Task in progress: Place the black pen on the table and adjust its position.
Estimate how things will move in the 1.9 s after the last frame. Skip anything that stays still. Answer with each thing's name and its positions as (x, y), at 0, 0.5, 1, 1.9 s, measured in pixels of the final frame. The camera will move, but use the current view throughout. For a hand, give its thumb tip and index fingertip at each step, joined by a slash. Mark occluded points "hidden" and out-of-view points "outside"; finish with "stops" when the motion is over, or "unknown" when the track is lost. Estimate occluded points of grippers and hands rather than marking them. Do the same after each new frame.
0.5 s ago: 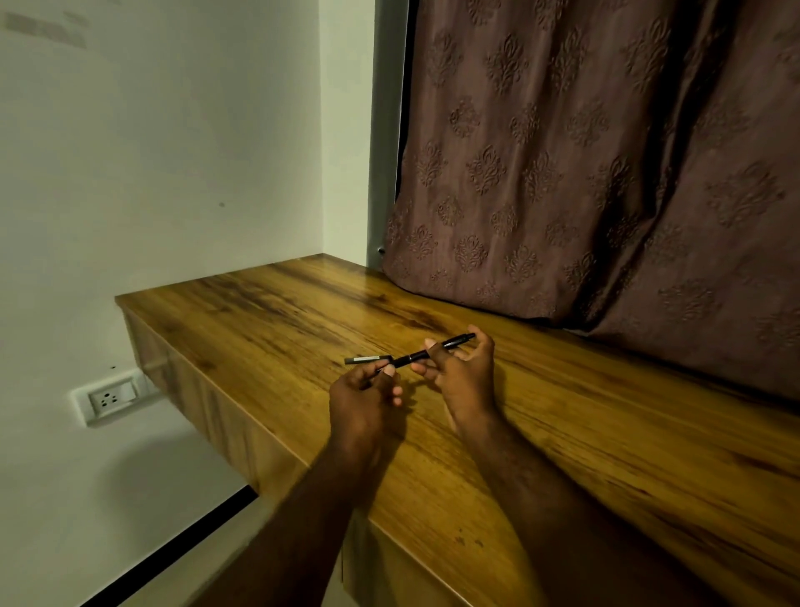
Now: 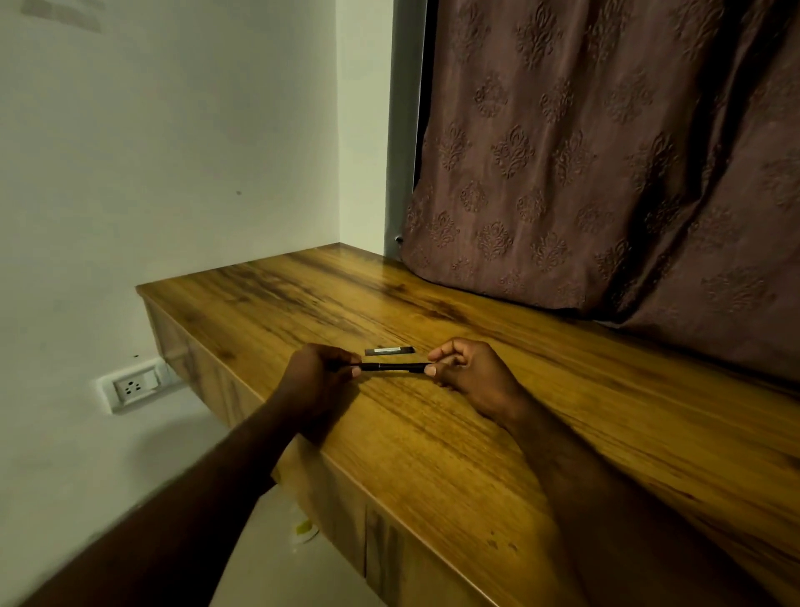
left hand: (356, 372)/(359, 366) (350, 362)/(353, 359) (348, 359)/(353, 359) (344, 350)/(350, 350)
right hand: (427, 372)/(429, 361) (424, 356)/(420, 351) (425, 356)/(420, 352) (431, 350)/(425, 338)

